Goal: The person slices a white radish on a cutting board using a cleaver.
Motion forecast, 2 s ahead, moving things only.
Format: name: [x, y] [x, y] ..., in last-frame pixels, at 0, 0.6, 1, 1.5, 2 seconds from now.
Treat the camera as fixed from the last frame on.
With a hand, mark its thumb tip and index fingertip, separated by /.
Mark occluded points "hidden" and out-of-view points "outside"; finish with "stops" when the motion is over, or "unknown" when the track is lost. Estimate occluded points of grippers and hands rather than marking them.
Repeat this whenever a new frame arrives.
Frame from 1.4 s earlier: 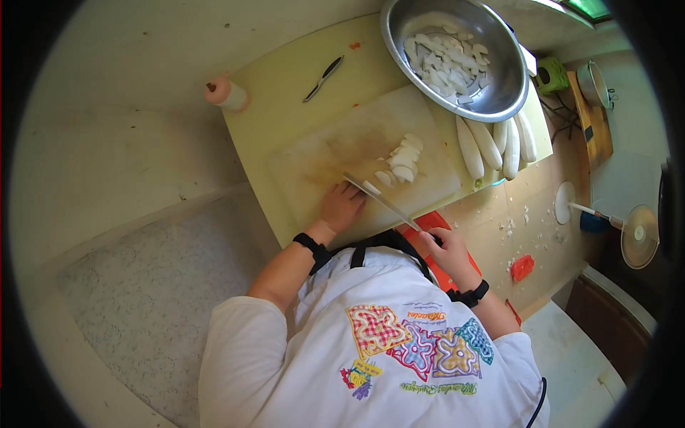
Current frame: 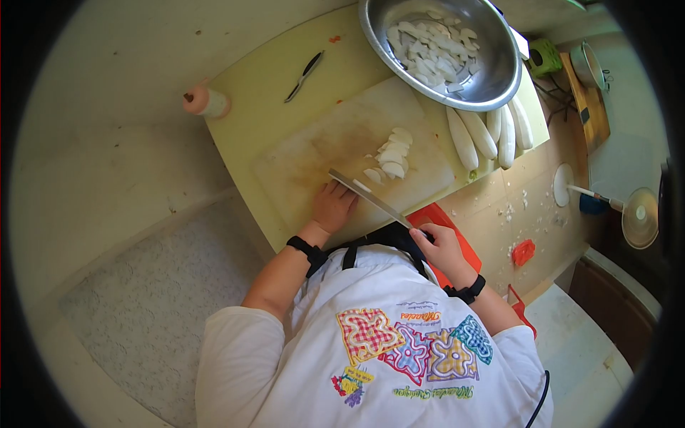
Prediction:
steel cleaver with black handle: [375, 200] [375, 197] [373, 193] [360, 185] [354, 182]
right hand: [412, 233]/[418, 234] [412, 227]/[415, 231] [410, 222]/[413, 227] [396, 210]/[400, 216] [388, 208]/[392, 211]

